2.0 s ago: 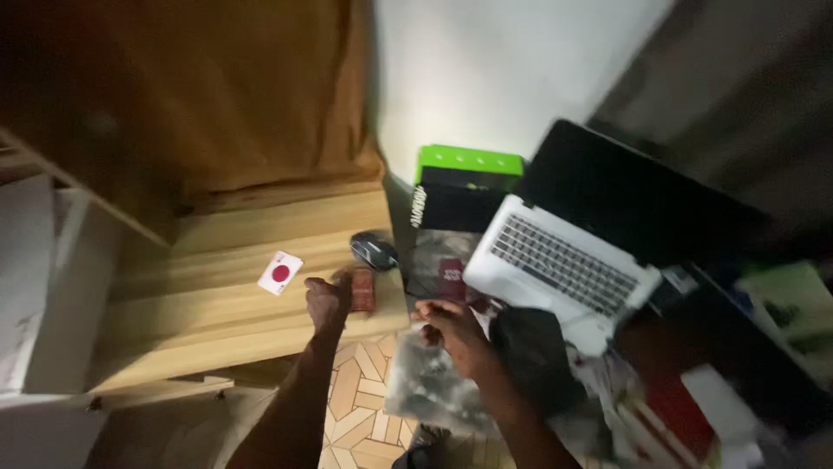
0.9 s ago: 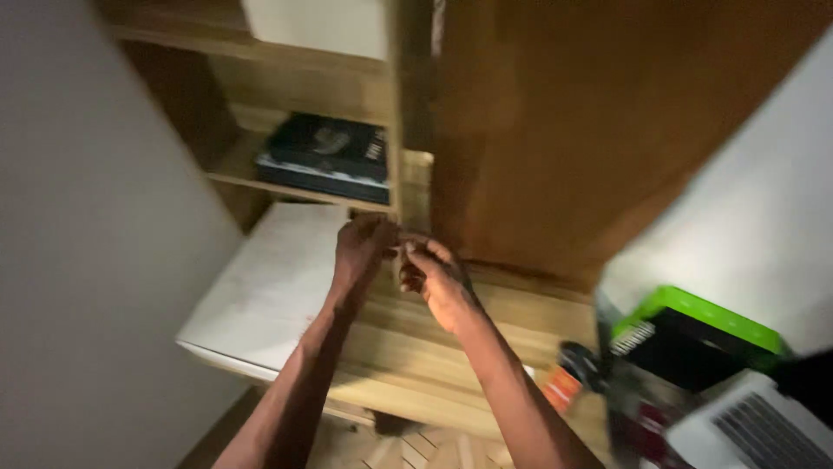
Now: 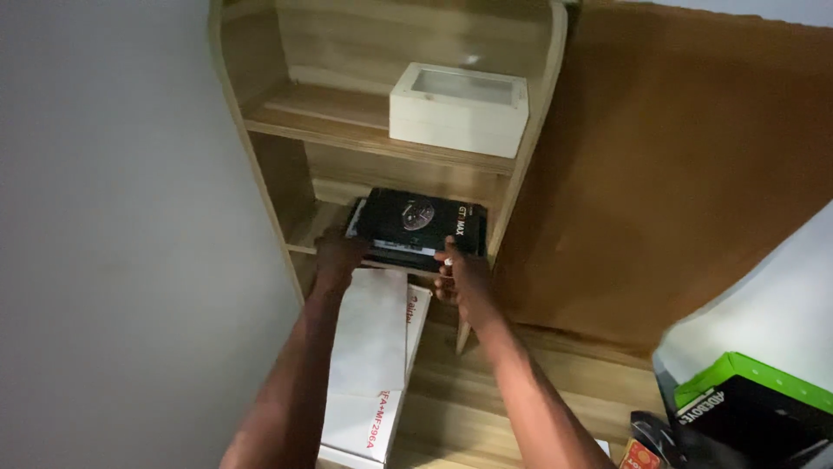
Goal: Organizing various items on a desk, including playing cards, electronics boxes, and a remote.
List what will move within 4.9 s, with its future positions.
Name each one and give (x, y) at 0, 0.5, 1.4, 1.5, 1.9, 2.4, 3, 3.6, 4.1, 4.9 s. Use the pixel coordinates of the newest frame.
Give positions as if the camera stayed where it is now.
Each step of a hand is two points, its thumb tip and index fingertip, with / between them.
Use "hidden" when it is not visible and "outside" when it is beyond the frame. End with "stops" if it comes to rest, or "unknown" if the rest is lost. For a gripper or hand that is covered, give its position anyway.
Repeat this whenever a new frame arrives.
black smartwatch box: (419, 219) (392, 241) (518, 422) (524, 425) (541, 448) (584, 388) (698, 437) stops
folding snakes and ladders board: (406, 253) (385, 282) (486, 455) (490, 454) (467, 464) (478, 447) (546, 440) (673, 462) outside outside
small white die: (448, 263) (447, 277) (529, 384) (538, 395) hidden hidden hidden hidden hidden (683, 468)
left hand: (364, 239)/(344, 243) (326, 267)/(327, 268) (394, 387)/(400, 406) (396, 392)/(405, 403) (402, 433)/(400, 430) (395, 421)/(398, 435) (465, 375)/(463, 377) (618, 400)/(641, 416) (589, 411)/(613, 413) (617, 451)/(628, 446)
right hand: (450, 240)/(436, 259) (446, 249)/(440, 277) (520, 381)/(542, 372) (520, 404)/(537, 378) outside/(540, 406) (581, 441)/(605, 390) (532, 467)/(551, 393) (628, 430)/(616, 389) (711, 420)/(671, 430) outside

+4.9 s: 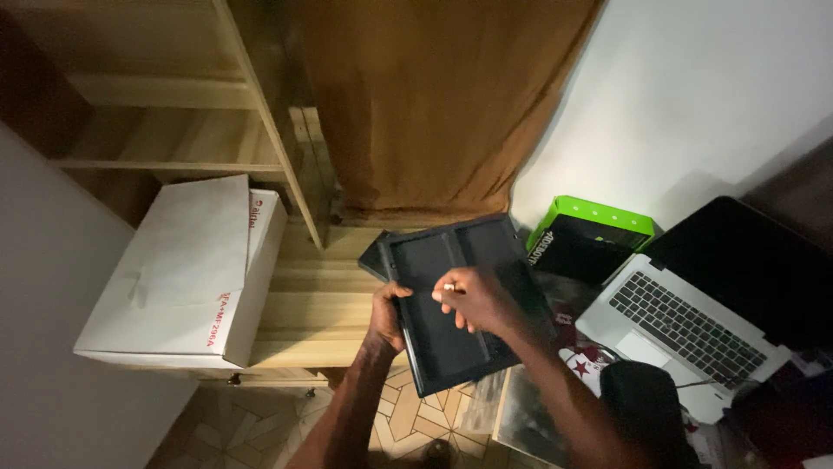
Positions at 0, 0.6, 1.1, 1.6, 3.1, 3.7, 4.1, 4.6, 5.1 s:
black smartwatch box: (372, 258) (372, 258) (372, 258) (372, 258) (372, 258) (406, 247) (418, 240) (371, 245) (130, 142)
folding snakes and ladders board: (463, 306) (469, 296) (425, 282) (330, 243) (181, 139) stops
small white die: (448, 288) (432, 286) (416, 271) hidden hidden hidden hidden hidden hidden
left hand: (406, 288)/(422, 283) (402, 277)/(411, 277) (371, 244)/(411, 240) (303, 237)/(328, 227) (331, 203)/(331, 187) (399, 258)/(362, 226) (371, 249)/(375, 247) (323, 264)/(323, 262) (103, 167)/(106, 167)
right hand: (437, 296)/(440, 295) (516, 261)/(537, 255) (441, 255)/(443, 250) (327, 306)/(318, 246) (349, 193)/(345, 183) (439, 278)/(456, 260) (446, 265)/(449, 250) (410, 249)/(422, 241) (221, 180)/(248, 129)

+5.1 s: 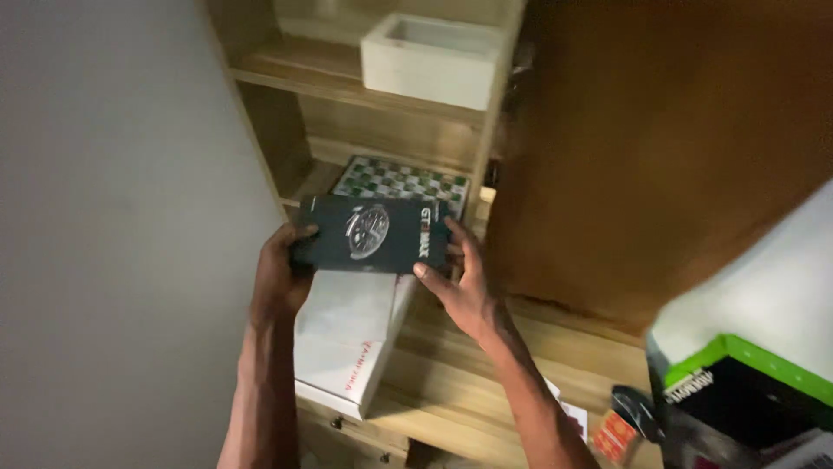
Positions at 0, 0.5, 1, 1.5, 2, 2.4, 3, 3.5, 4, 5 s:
black smartwatch box: (372, 233) (372, 185) (383, 177) stops
playing cards with red circle on top: (552, 390) (552, 390) (552, 390) (514, 396) (513, 405) (520, 407) (535, 397) (550, 405) (561, 411) hidden
playing cards with red cross on top: (574, 421) (574, 421) (574, 421) (538, 422) (545, 426) (555, 430) (562, 419) (591, 423) (575, 434) (493, 402)
left hand: (306, 230)/(307, 229) (353, 193)/(349, 166) (446, 237)/(444, 230) (514, 421)/(495, 375) (507, 412)/(485, 403) (508, 414)/(493, 397) (532, 417)/(519, 420) (559, 430)/(552, 428) (559, 396)/(573, 386) (471, 363)/(494, 367)
right hand: (419, 270)/(448, 222) (406, 233)/(410, 193) (447, 279)/(445, 255) (546, 427)/(547, 427) (534, 441)/(552, 426) (551, 434)/(548, 445) (551, 425)/(546, 424) (579, 432)/(578, 427) (563, 444)/(568, 431) (534, 412)/(543, 390)

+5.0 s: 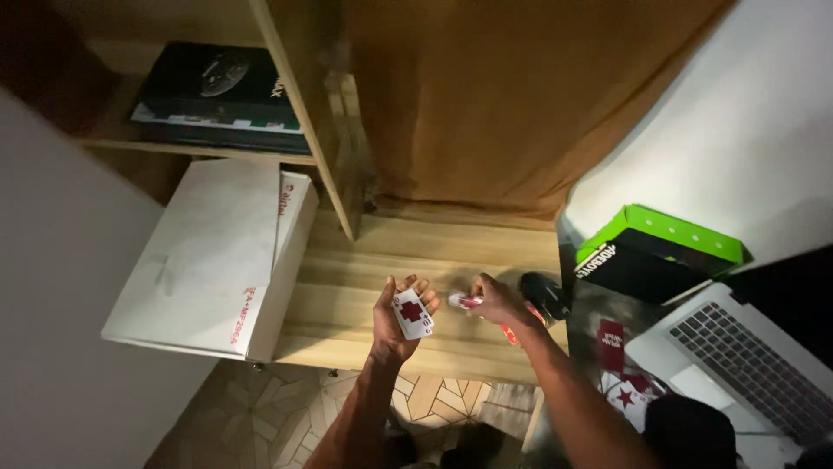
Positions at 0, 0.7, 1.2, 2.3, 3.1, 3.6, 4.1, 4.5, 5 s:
red and yellow Whot card box: (518, 326) (518, 326) hidden (503, 298) (477, 286) (477, 293) (486, 309) stops
playing cards with red cross on top: (411, 313) (473, 304) (511, 314) (538, 334) (520, 313) (509, 312) (506, 308) (511, 305) (501, 318)
left hand: (389, 279)/(415, 280) (450, 285)/(463, 278) (483, 284)/(499, 299) (506, 273)/(498, 300) (484, 271)/(482, 280) (483, 274)/(486, 285) (482, 280)/(491, 298) (478, 282)/(493, 298) (473, 284)/(487, 300)
right hand: (467, 314)/(477, 292) (465, 317)/(471, 332) (503, 312)/(510, 303) (534, 332)/(535, 327) (509, 310)/(516, 308) (497, 304)/(504, 296) (501, 296)/(512, 292) (514, 306)/(520, 309) (502, 316)/(500, 316)

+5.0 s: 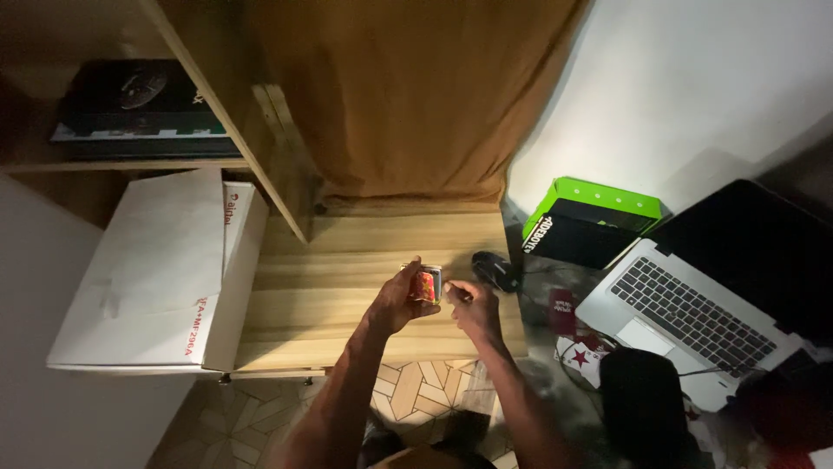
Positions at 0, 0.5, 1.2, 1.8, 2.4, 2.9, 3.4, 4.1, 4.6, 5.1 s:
red and yellow Whot card box: (426, 287) (411, 310) (407, 301) stops
playing card with red star: (581, 357) (581, 357) (581, 357) (580, 365) (667, 353) (645, 374) (594, 368) (513, 330) (487, 316) (473, 312)
black oval pouch: (643, 400) (643, 400) (643, 400) (643, 400) (643, 400) (622, 435) (617, 374) (521, 342) (504, 341) (567, 383)
left hand: (415, 260)/(431, 274) (408, 283)/(415, 295) (544, 351)/(545, 338) (551, 359)/(549, 348) (577, 366)/(592, 348) (615, 353)/(609, 362) (562, 334)/(572, 340) (481, 286)/(514, 281) (493, 307)/(486, 320) (473, 296)/(452, 278)
right hand: (447, 287)/(447, 287) (439, 317)/(439, 312) (559, 370)/(557, 375) (579, 370)/(588, 364) (643, 366)/(634, 372) (634, 425)/(674, 405) (606, 352)/(590, 343) (521, 322)/(523, 316) (496, 334)/(502, 321) (585, 374)/(578, 368)

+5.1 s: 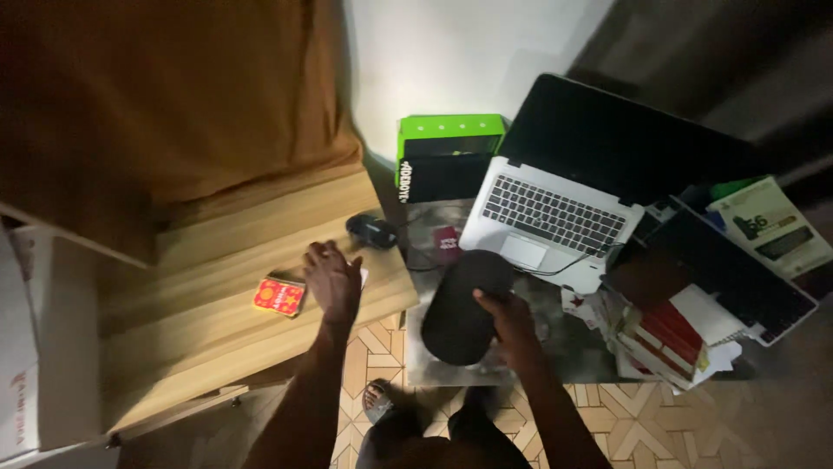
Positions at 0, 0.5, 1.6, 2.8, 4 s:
black oval pouch: (466, 307) (552, 311) (551, 275) (410, 293) (553, 307)
playing card with red cross: (505, 289) (507, 288) (507, 282) hidden (310, 283)
left hand: (363, 260)/(334, 250) (488, 282)/(495, 268) (504, 262)/(505, 261) (385, 295)/(387, 280) (514, 289)/(508, 289)
right hand: (479, 293)/(476, 290) (555, 303)/(566, 309) (552, 266)/(559, 269) (402, 284)/(423, 251) (564, 299)/(583, 281)

